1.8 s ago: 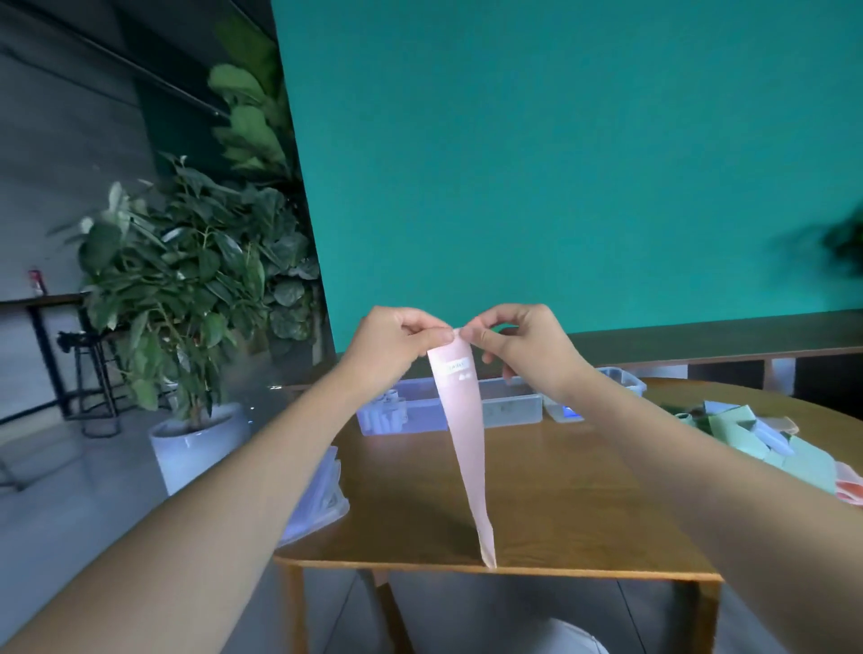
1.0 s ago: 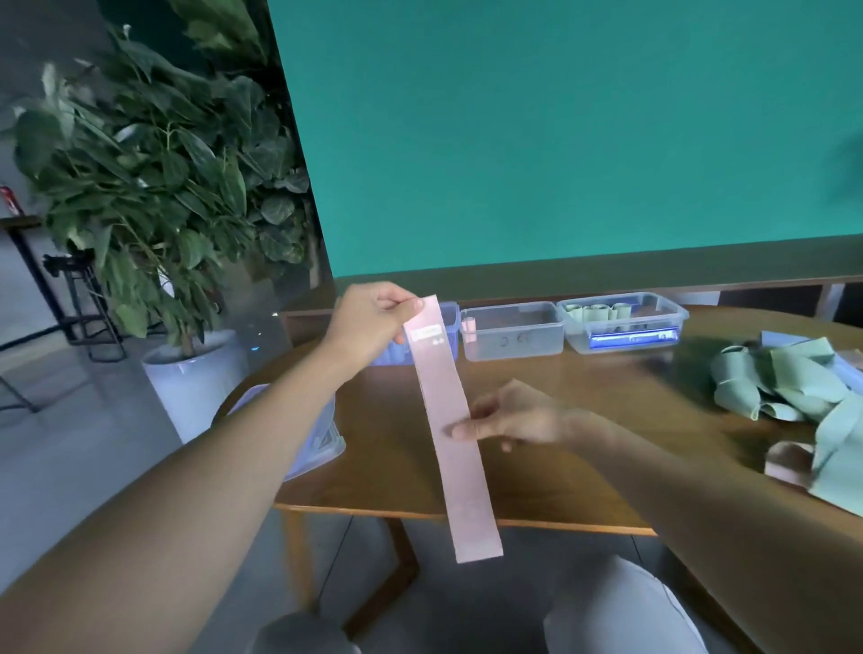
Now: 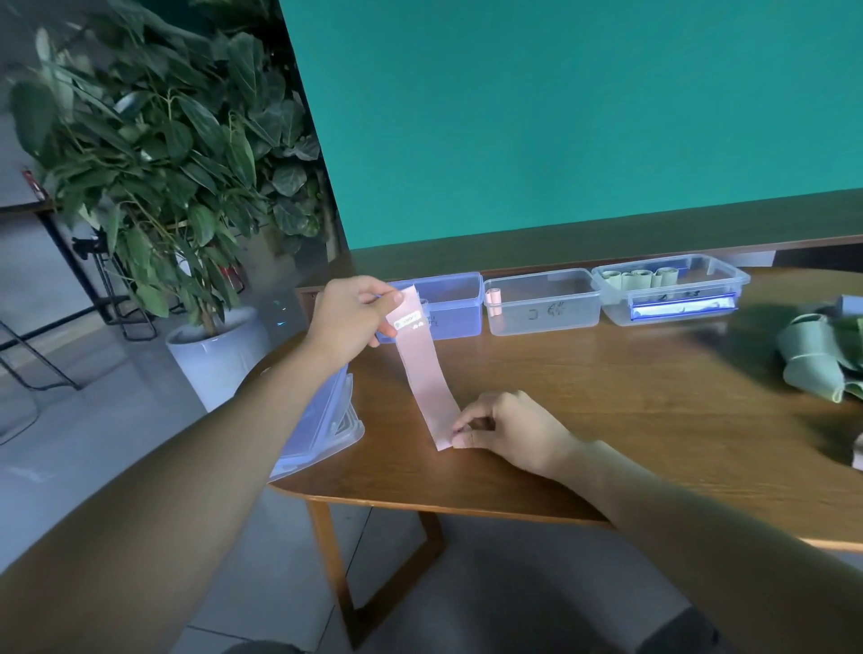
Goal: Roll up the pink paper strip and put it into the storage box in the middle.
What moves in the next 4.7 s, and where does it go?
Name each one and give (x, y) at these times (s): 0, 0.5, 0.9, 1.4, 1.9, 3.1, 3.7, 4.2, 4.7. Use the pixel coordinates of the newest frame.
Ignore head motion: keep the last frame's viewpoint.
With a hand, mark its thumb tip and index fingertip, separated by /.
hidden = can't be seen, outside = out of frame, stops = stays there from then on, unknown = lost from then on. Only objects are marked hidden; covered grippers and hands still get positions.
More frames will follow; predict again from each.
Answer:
pink paper strip: (425, 371) (460, 379) (499, 390) (506, 372) (497, 405) (498, 400) (495, 395) stops
left hand: (394, 294)/(397, 296) (375, 328)/(379, 329) (416, 379)/(425, 369) (506, 437)/(498, 403) (478, 333)/(472, 321) (451, 320)/(455, 327) (445, 352)/(444, 346) (493, 432)/(496, 420) (517, 448)/(517, 446)
right hand: (455, 438)/(448, 431) (530, 352)/(527, 351) (555, 316)/(561, 311) (508, 311)/(515, 303) (497, 323)/(498, 325) (469, 332)/(474, 339) (519, 367)/(526, 384) (543, 395)/(547, 418) (539, 441)/(537, 436)

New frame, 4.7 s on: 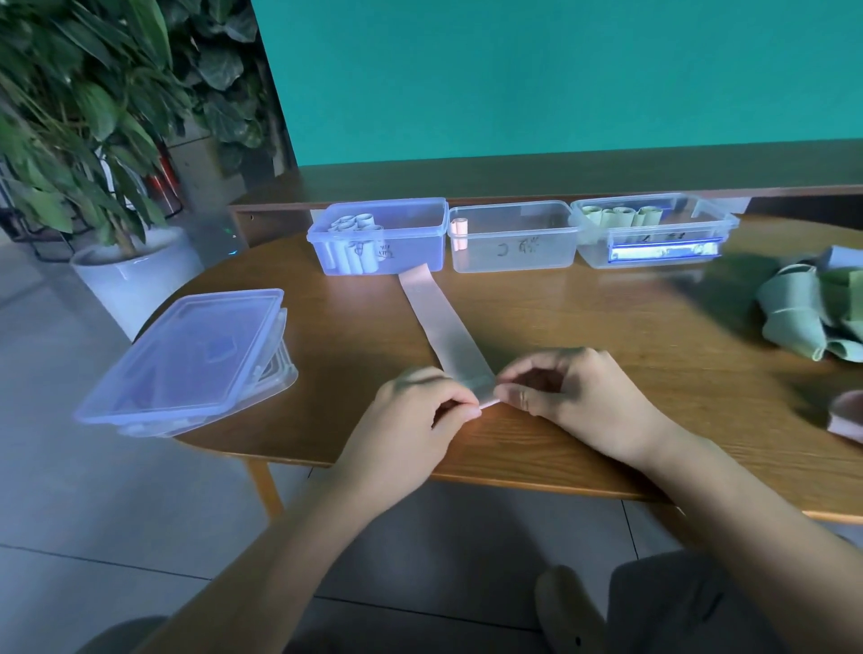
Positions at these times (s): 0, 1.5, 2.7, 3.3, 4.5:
pink paper strip: (449, 337) (445, 356) (445, 355) (444, 351) (443, 344)
left hand: (475, 402)/(474, 400) (450, 434)/(458, 432) (450, 423)/(460, 428) (458, 422)/(459, 423) (451, 413)/(460, 408)
right hand: (500, 395)/(498, 389) (480, 441)/(471, 442) (477, 421)/(497, 418) (478, 431)/(474, 428) (475, 408)/(470, 410)

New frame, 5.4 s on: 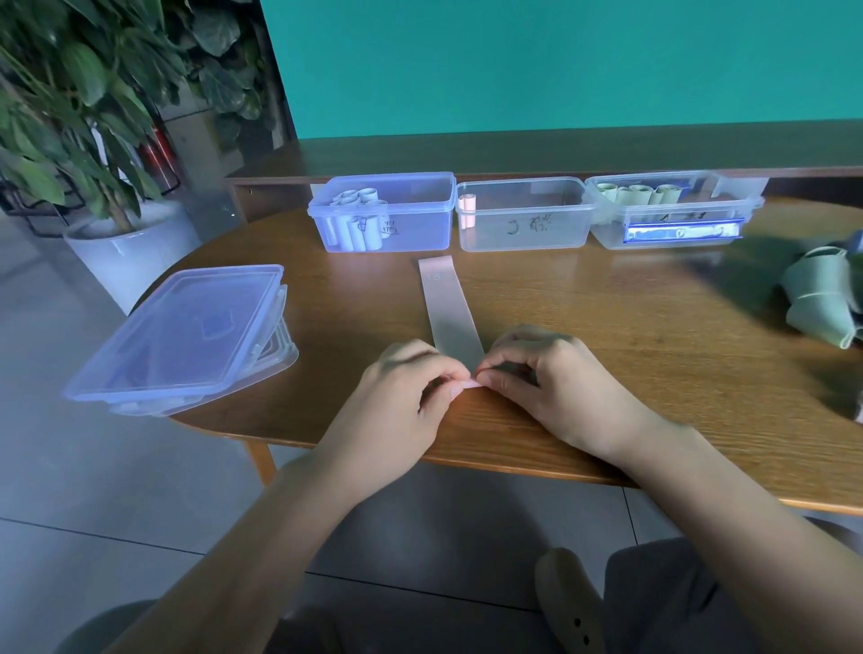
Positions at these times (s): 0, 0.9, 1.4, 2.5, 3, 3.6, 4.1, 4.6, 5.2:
pink paper strip: (449, 318) (447, 314) (448, 312) (444, 301) (445, 296) (444, 291) (444, 287) (442, 284) (439, 278)
left hand: (459, 375)/(467, 376) (443, 358)/(456, 349) (433, 355)/(454, 348) (425, 337)/(454, 327) (431, 332)/(448, 317) (436, 336)/(448, 308) (441, 319)/(445, 299) (437, 312)/(449, 290) (432, 300)/(440, 278)
right hand: (482, 377)/(476, 377) (478, 365)/(465, 363) (478, 362)/(462, 351) (475, 344)/(454, 330) (469, 333)/(448, 318) (470, 326)/(452, 309) (469, 321)/(448, 307) (465, 315)/(445, 296) (463, 304)/(445, 280)

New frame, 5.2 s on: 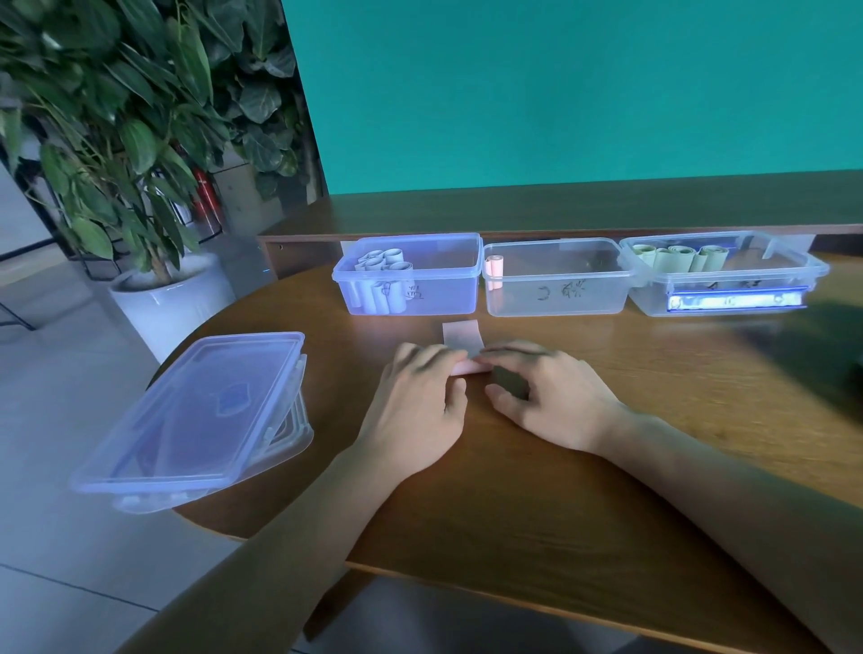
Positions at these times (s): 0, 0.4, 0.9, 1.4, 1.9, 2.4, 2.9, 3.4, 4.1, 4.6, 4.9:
pink paper strip: (465, 353) (465, 348) (465, 341) (466, 332) (465, 324) (460, 317) (459, 321) (485, 320) (535, 275) (532, 245) (521, 261)
left hand: (457, 378)/(466, 352) (455, 368)/(466, 348) (448, 355)/(462, 332) (449, 346)/(465, 323) (448, 334)/(462, 319) (450, 325)/(455, 305) (437, 320)/(450, 306) (466, 315)/(478, 309) (516, 279)/(523, 277) (506, 259)/(503, 254) (509, 268)/(509, 266)
right hand: (491, 383)/(471, 354) (490, 374)/(470, 347) (486, 360)/(464, 334) (483, 351)/(461, 323) (478, 342)/(461, 320) (473, 334)/(459, 311) (475, 330)/(466, 304) (498, 320)/(494, 308) (555, 276)/(551, 267) (545, 239)/(546, 240) (529, 255)/(533, 262)

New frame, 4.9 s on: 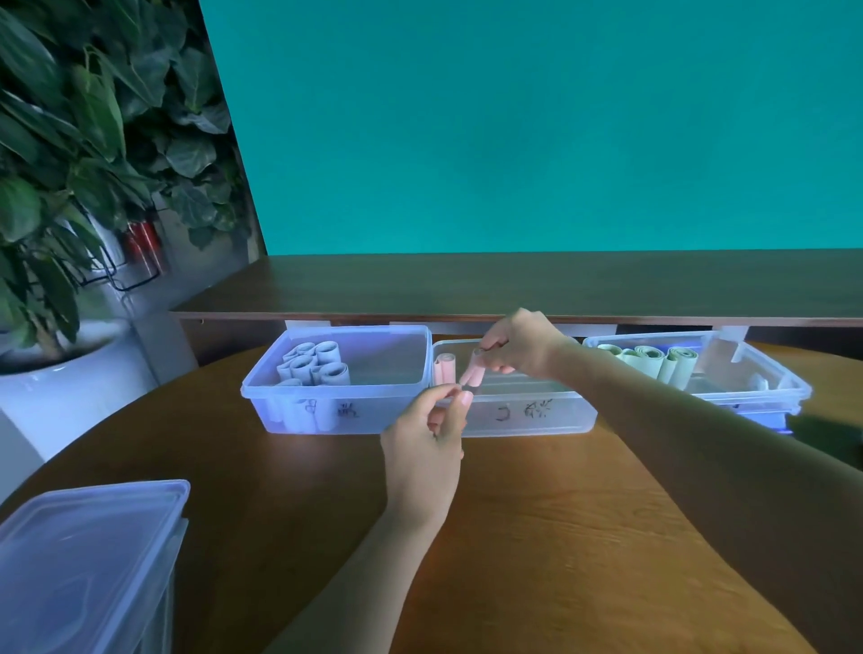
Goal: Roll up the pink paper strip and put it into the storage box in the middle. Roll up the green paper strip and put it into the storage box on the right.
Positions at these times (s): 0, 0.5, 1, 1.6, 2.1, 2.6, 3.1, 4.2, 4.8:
left hand: (460, 393)/(460, 385) (469, 396)/(463, 383) (473, 396)/(465, 381) (474, 396)/(466, 379) (473, 396)/(462, 379) (518, 429)/(501, 405) (789, 564)/(763, 521) outside outside
right hand: (484, 358)/(488, 365) (465, 357)/(468, 350) (464, 356)/(467, 354) (459, 358)/(473, 356) (472, 370)/(478, 353) (562, 398)/(574, 386) outside/(862, 619) outside outside

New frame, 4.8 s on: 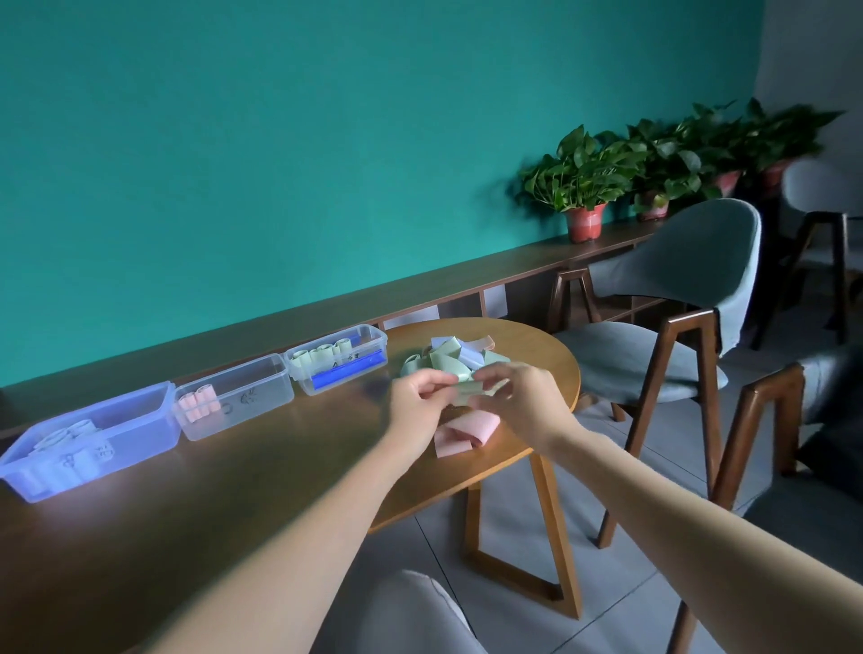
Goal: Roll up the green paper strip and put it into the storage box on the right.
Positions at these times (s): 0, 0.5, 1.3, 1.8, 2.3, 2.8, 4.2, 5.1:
green paper strip: (475, 382) (468, 308) (244, 382) (200, 550) (218, 563) (207, 548) (140, 514) (140, 517)
left hand: (455, 393)/(458, 381) (419, 239)/(424, 234) (165, 226)/(169, 228) (114, 395)/(118, 398) (151, 457)/(156, 458) (154, 453)/(155, 449) (151, 553)/(153, 542) (157, 576)/(161, 577)
right hand: (470, 399)/(473, 380) (439, 233)/(441, 235) (198, 220)/(216, 232) (137, 386)/(149, 384) (169, 446)/(172, 443) (175, 448)/(179, 443) (182, 549)/(179, 536) (188, 562)/(187, 563)

